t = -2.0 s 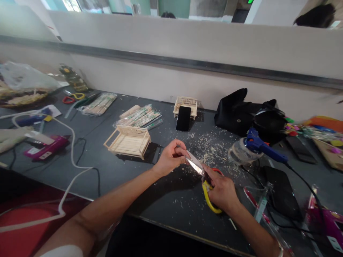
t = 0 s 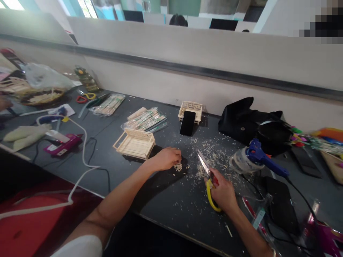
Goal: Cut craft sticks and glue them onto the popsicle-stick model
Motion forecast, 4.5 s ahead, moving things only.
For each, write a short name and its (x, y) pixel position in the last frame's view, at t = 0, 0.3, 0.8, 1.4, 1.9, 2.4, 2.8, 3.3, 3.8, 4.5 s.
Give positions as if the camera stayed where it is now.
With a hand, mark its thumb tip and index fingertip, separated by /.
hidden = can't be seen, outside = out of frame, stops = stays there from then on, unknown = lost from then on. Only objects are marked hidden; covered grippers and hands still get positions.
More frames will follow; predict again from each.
tiny wooden stick piece: hidden (187, 158) (198, 157) (195, 161) (195, 162) (194, 162) (194, 162) (198, 161) (196, 161) (195, 160)
left hand: (178, 162)/(177, 166) (187, 158)/(185, 160) (201, 158)/(194, 155) (200, 163)/(192, 152) (200, 164)/(192, 153) (200, 166)/(191, 154) (199, 166)/(191, 155) (200, 163)/(194, 151) (198, 157)/(194, 154) (198, 161)/(193, 149)
right hand: (208, 179)/(205, 170) (208, 177)/(205, 169) (207, 176)/(206, 169) (207, 178)/(205, 167) (207, 179)/(204, 168) (209, 181)/(205, 165) (215, 191)/(203, 166) (214, 178)/(210, 168) (212, 179)/(208, 169) (211, 183)/(204, 169)

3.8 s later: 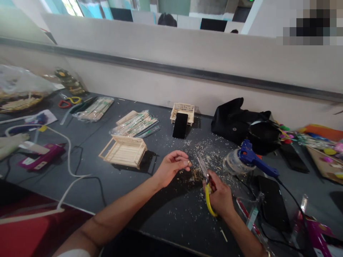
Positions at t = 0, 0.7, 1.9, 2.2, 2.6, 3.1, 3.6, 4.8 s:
left hand: (190, 162)/(186, 159) (191, 166)/(186, 153) (191, 170)/(187, 156) (190, 170)/(188, 153) (190, 170)/(188, 156) (191, 169)/(188, 153) (190, 169)/(188, 154) (193, 167)/(189, 155)
right hand: (207, 182)/(202, 171) (205, 186)/(198, 172) (207, 190)/(198, 173) stops

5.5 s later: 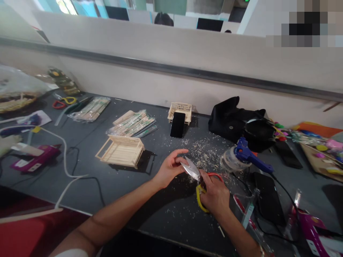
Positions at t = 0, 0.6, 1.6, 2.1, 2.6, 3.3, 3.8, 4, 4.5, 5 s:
left hand: (191, 168)/(188, 152) (190, 168)/(188, 151) (191, 168)/(189, 150) (190, 167)/(189, 147) (191, 168)/(189, 152) (190, 169)/(188, 154) (189, 169)/(185, 156) (190, 170)/(186, 156) (189, 169)/(185, 156) (189, 169)/(182, 160)

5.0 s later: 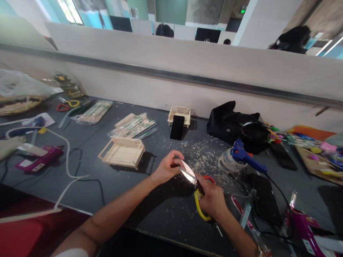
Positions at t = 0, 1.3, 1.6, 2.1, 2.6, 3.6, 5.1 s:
scissors with yellow and red handles: (198, 186) (213, 173) (214, 171) (215, 177) stops
popsicle-stick bench model: (123, 153) (123, 153) (123, 153) (123, 153) (123, 153) (134, 152) (180, 155)
left hand: (187, 169)/(181, 161) (171, 160)/(173, 159) (167, 163)/(170, 165) (155, 167)/(158, 167) (125, 178)/(130, 175) (122, 157)/(120, 152) (171, 158)/(171, 151)
right hand: (202, 193)/(191, 176) (214, 178)/(210, 166) (216, 179)/(214, 166) (227, 194)/(226, 180) (235, 222)/(228, 212) (231, 220)/(228, 211) (234, 219)/(231, 213)

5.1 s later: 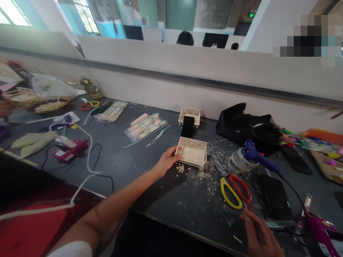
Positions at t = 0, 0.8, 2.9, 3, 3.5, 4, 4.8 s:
clear and green plastic wrapper: hidden hidden hidden (155, 123) (156, 117) (190, 167) (200, 186)
long wooden stick: hidden hidden hidden hidden (156, 117) (186, 166) (190, 184)
long wooden stick: hidden hidden hidden hidden hidden (185, 167) (189, 185)
left hand: (182, 155)/(182, 149) (171, 148)/(172, 149) (157, 125)/(159, 125) (158, 125)/(159, 125) (160, 114)/(161, 113) (194, 168)/(195, 169) (204, 190)/(209, 184)
right hand: (245, 216)/(241, 211) (243, 200)/(239, 193) (241, 195)/(236, 192) (242, 195)/(236, 192) (242, 195)/(236, 193) (226, 189)/(222, 179) (211, 186)/(207, 181)

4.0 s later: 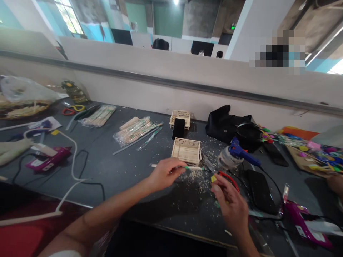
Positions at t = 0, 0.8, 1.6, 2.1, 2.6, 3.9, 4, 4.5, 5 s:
clear and green plastic wrapper: (181, 167) (191, 185) (191, 189) hidden hidden hidden hidden hidden hidden
long wooden stick: (177, 166) (181, 184) (204, 187) (230, 188) (202, 180) (188, 137) stops
long wooden stick: (177, 168) (182, 186) (205, 189) (230, 187) (202, 179) (196, 178) stops
left hand: (185, 168)/(186, 169) (195, 188)/(200, 183) (184, 188)/(182, 196) unknown
right hand: (215, 185)/(212, 177) (201, 184)/(198, 179) (206, 184)/(200, 183) (260, 183)/(254, 185) (224, 178)/(216, 176) (199, 139)/(194, 140) (198, 140)/(192, 140) (196, 141)/(191, 141) (198, 141)/(194, 142)

